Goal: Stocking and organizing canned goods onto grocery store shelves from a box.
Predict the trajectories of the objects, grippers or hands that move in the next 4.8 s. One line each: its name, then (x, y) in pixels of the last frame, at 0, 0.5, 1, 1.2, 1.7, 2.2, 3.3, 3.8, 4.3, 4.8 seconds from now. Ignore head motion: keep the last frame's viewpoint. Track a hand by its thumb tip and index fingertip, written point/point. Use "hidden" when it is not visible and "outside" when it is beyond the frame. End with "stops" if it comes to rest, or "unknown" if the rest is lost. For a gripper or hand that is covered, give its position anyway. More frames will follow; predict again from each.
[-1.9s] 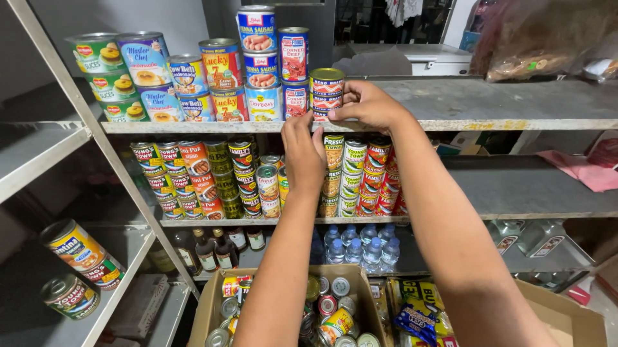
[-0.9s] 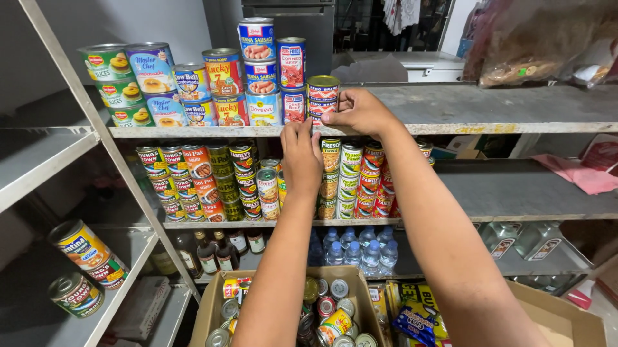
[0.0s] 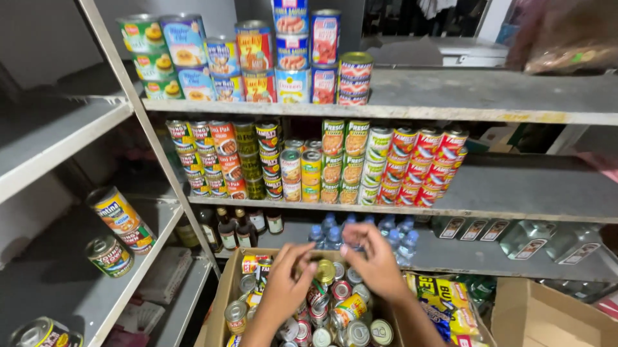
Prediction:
Reno liver spread can with gold lid: (324, 271) (324, 271) (324, 270) (324, 265) (311, 273) (316, 267) (366, 50) (365, 50) (363, 53) (363, 56)
left hand: (314, 266)/(313, 246) (299, 282)/(297, 267) (311, 282)/(316, 265) (317, 273)/(316, 259) (306, 258)/(305, 247) (301, 271)/(304, 264) (361, 102)/(352, 92) (366, 102)/(350, 82) (366, 101)/(349, 84) (330, 184)/(321, 160)
right hand: (345, 253)/(350, 232) (343, 273)/(341, 267) (328, 292)/(329, 268) (329, 283)/(333, 264) (309, 297)/(316, 257) (306, 287)/(326, 259) (368, 62)/(378, 42) (368, 63)/(375, 42) (360, 73)/(366, 55) (365, 161)/(370, 146)

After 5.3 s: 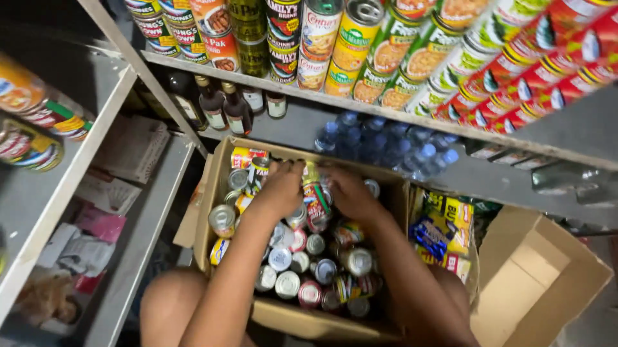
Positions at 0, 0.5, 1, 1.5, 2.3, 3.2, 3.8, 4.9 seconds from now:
Reno liver spread can with gold lid: (311, 173) (313, 165) (318, 170) (321, 170) (328, 180) (338, 169) hidden outside
left hand: (295, 190)/(301, 165) (295, 184)/(301, 153) (314, 189)/(310, 157) (323, 194)/(326, 147) (317, 196)/(330, 167) (318, 180)/(315, 162) unknown
right hand: (328, 186)/(318, 173) (324, 184)/(322, 168) (329, 179)/(337, 157) (342, 182)/(339, 155) (340, 178)/(330, 159) (348, 187)/(351, 159) unknown

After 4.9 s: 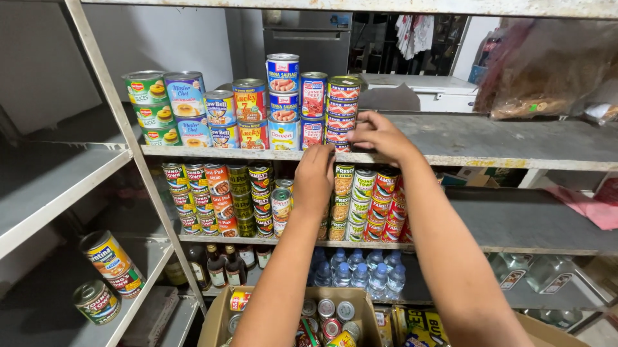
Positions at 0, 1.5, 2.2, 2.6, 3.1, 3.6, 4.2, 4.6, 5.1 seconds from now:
red Young's Town sardine can: hidden hidden hidden (323, 312) (322, 315) (320, 324) (298, 334) outside outside
left hand: (333, 158)/(331, 146) (333, 164)/(331, 146) outside/(277, 345) outside/(298, 318) (315, 318)/(297, 309) (285, 319)/(284, 309) (294, 332)/(290, 317) outside/(302, 334) outside
right hand: (351, 134)/(350, 119) (338, 149)/(343, 129) (328, 325)/(323, 326) (322, 331)/(323, 326) (318, 345)/(313, 306) (327, 305)/(318, 302) (311, 313)/(292, 308) (314, 343)/(307, 326) outside

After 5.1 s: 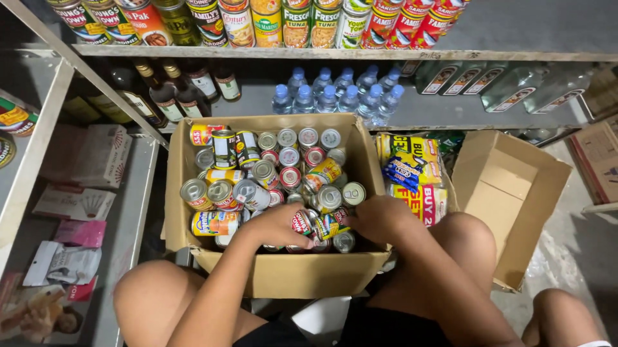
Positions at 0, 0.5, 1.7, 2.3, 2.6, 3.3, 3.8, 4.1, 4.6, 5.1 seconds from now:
red Young's Town sardine can: (303, 224) (309, 228) (284, 176) (299, 172) (296, 171) (300, 176) (300, 173) hidden hidden hidden
green Young's Town sardine can: (332, 224) (332, 224) (288, 140) (295, 138) (293, 137) (298, 140) (301, 149) (293, 147) (284, 137) (281, 138)
green Young's Town sardine can: (353, 195) (353, 195) (353, 195) (353, 195) (344, 192) (336, 104) (306, 99) (296, 91) (340, 107) (314, 150)
left hand: (308, 245)/(306, 220) (317, 246)/(310, 222) (303, 172)/(271, 144) (309, 165)/(296, 148) (306, 163)/(296, 148) (311, 168)/(298, 152) (310, 171)/(293, 149) (308, 171)/(287, 146) (297, 165)/(280, 146) (291, 165)/(275, 146)
right hand: (342, 222)/(367, 228) (341, 236)/(354, 230) (288, 147)/(291, 114) (329, 171)/(330, 154) (352, 216)/(336, 184) (343, 109)/(346, 71) (318, 102)/(311, 69) (304, 102)/(286, 86) (347, 110)/(347, 87) (306, 164)/(309, 137)

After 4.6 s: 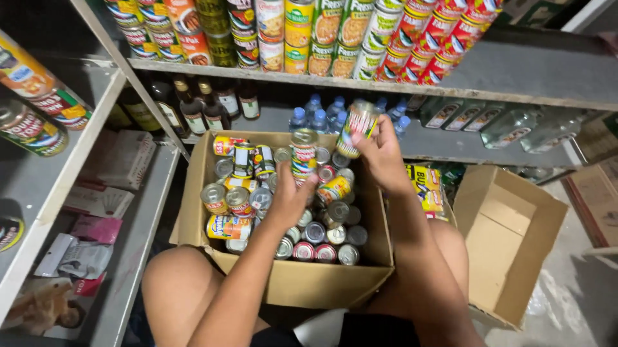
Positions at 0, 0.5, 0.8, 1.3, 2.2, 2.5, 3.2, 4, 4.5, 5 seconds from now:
red Young's Town sardine can: hidden hidden hidden hidden (498, 62) (498, 60) (500, 62) (495, 60) (495, 60) (486, 74)
green Young's Town sardine can: (304, 152) (302, 153) (301, 150) (408, 94) (492, 34) (489, 32) (489, 37) (487, 36) (486, 36) (494, 40)
green Young's Town sardine can: (357, 128) (328, 168) (326, 162) hidden hidden hidden hidden hidden hidden hidden
left hand: (315, 177)/(300, 160) (310, 176)/(295, 160) (313, 176)/(296, 160) (403, 127)/(392, 101) (469, 108)/(467, 70) (467, 111)/(462, 73) (463, 112)/(460, 78) (460, 114)/(459, 75) (456, 117)/(459, 77) (435, 98)/(426, 54)
right hand: (365, 130)/(365, 112) (320, 180)/(324, 155) (327, 169)/(331, 145) (401, 126)/(406, 111) (471, 57)/(475, 47) (471, 55)/(476, 46) (474, 59)/(478, 49) (462, 74)/(472, 58) (462, 74)/(469, 60) (462, 83)/(471, 59)

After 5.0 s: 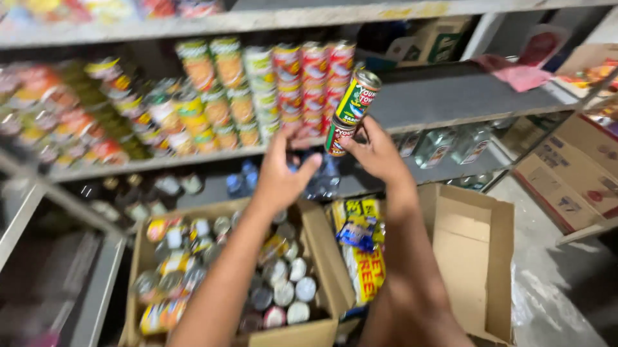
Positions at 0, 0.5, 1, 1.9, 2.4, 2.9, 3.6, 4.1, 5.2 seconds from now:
red Young's Town sardine can: (339, 138) (217, 288) (181, 252) (191, 259) (191, 259) hidden hidden hidden hidden
green Young's Town sardine can: (357, 96) (212, 233) (154, 260) (185, 262) (219, 268) (229, 277) (229, 280) (225, 272) (229, 271)
green Young's Town sardine can: hidden hidden hidden (250, 240) (248, 218) (229, 229) (221, 239) (216, 231) (218, 232)
left hand: (318, 159)/(298, 123) (239, 239)/(223, 224) (176, 259)/(155, 243) (192, 264)/(186, 249) (222, 264)/(221, 253) (227, 272)/(235, 254) (210, 267)/(225, 254) (215, 266)/(213, 249) (226, 264)/(211, 243)
right hand: (344, 137)/(347, 114) (239, 271)/(229, 230) (213, 246)/(213, 215) (250, 250)/(247, 222) (251, 224)/(250, 209) (235, 225)/(230, 216) (226, 243)/(223, 223) (226, 241)/(217, 226) (229, 256)/(222, 238)

